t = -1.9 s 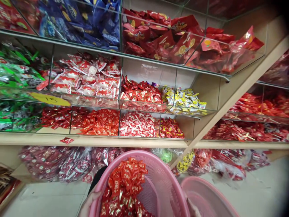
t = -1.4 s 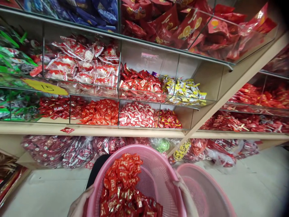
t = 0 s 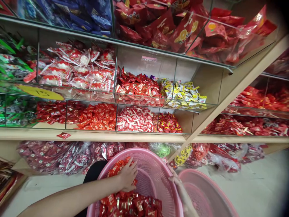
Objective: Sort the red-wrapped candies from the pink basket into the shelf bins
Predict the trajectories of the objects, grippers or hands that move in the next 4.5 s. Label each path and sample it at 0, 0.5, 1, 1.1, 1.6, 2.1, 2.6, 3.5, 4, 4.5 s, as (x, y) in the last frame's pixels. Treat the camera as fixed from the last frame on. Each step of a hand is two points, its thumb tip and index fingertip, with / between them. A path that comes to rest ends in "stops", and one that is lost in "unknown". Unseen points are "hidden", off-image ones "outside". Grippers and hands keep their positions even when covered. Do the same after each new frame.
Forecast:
pink plastic basket with red candies: (136, 192) (137, 192) (136, 187) (137, 187) (137, 174) (138, 175) (138, 179) (138, 188) (137, 189) (138, 184)
small red-and-white wrapped candy: hidden hidden hidden hidden hidden hidden (149, 116) (143, 142) (136, 168) (134, 167)
left hand: (137, 189)/(139, 171) (142, 188)/(142, 170) (117, 155)/(120, 154) (118, 155)/(121, 156) (124, 149)/(124, 154) (120, 153)/(121, 157) (119, 154)/(121, 155) stops
right hand: (170, 178)/(168, 165) (171, 179)/(169, 166) (170, 171)/(167, 168) (169, 170)/(167, 166) (165, 164)/(161, 156) (157, 137)/(158, 135) (146, 123)/(146, 120) (145, 142)/(150, 141) (137, 166)/(142, 167) (136, 164)/(140, 163)

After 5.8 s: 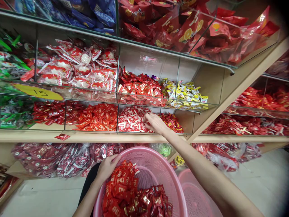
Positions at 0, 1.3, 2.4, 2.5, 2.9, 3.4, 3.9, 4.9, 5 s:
pink plastic basket with red candies: (140, 190) (139, 191) (141, 185) (140, 185) (140, 186) (140, 190) (140, 189) (142, 180) (142, 181)
small red-and-white wrapped candy: (145, 119) (140, 167) hidden hidden hidden hidden hidden hidden hidden
small red-and-white wrapped candy: hidden hidden hidden hidden (152, 123) (145, 153) (138, 168) hidden hidden
right hand: (146, 124)/(144, 123) (142, 168)/(145, 166) (150, 128)/(151, 126) (149, 129)/(150, 126) (152, 127)/(152, 124) (151, 150)/(152, 149) (142, 166)/(144, 166) (137, 119)/(137, 116) (136, 119)/(138, 116)

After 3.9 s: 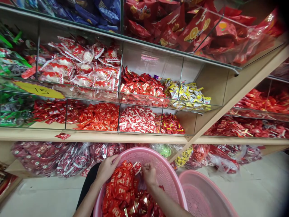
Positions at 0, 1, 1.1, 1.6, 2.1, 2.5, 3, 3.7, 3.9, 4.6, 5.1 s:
pink plastic basket with red candies: (140, 190) (142, 181) (142, 181) (141, 185) (140, 190) (141, 187) (142, 183) (141, 192) (140, 192) (142, 183) (142, 181)
small red-and-white wrapped candy: hidden hidden hidden (137, 118) (142, 161) (137, 164) hidden hidden hidden hidden hidden
small red-and-white wrapped candy: hidden hidden hidden hidden hidden hidden hidden (150, 124) (141, 156) hidden hidden
right hand: (142, 166)/(144, 167) (138, 119)/(139, 116) (138, 119)/(139, 116) (136, 119)/(140, 116) (145, 164)/(147, 162) (141, 167)/(140, 160) (141, 125)/(144, 122) (144, 126)/(149, 121) (142, 158)/(144, 154) (136, 159)/(134, 154) (138, 122)/(133, 120)

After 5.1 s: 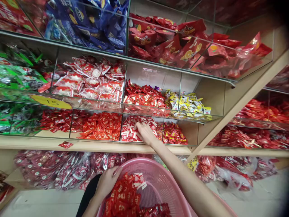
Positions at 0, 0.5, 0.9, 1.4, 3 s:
pink plastic basket with red candies: (144, 197) (143, 203) (143, 206) (143, 205) (143, 209)
small red-and-white wrapped candy: hidden (140, 134) (143, 177) hidden hidden
right hand: (140, 132)/(136, 129) (139, 137)/(140, 135) (146, 182)/(147, 177) unknown

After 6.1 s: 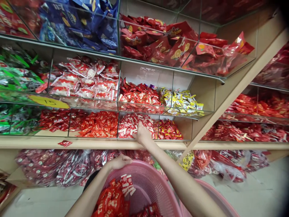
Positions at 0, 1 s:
right hand: (135, 134)/(138, 127) (139, 177)/(137, 169)

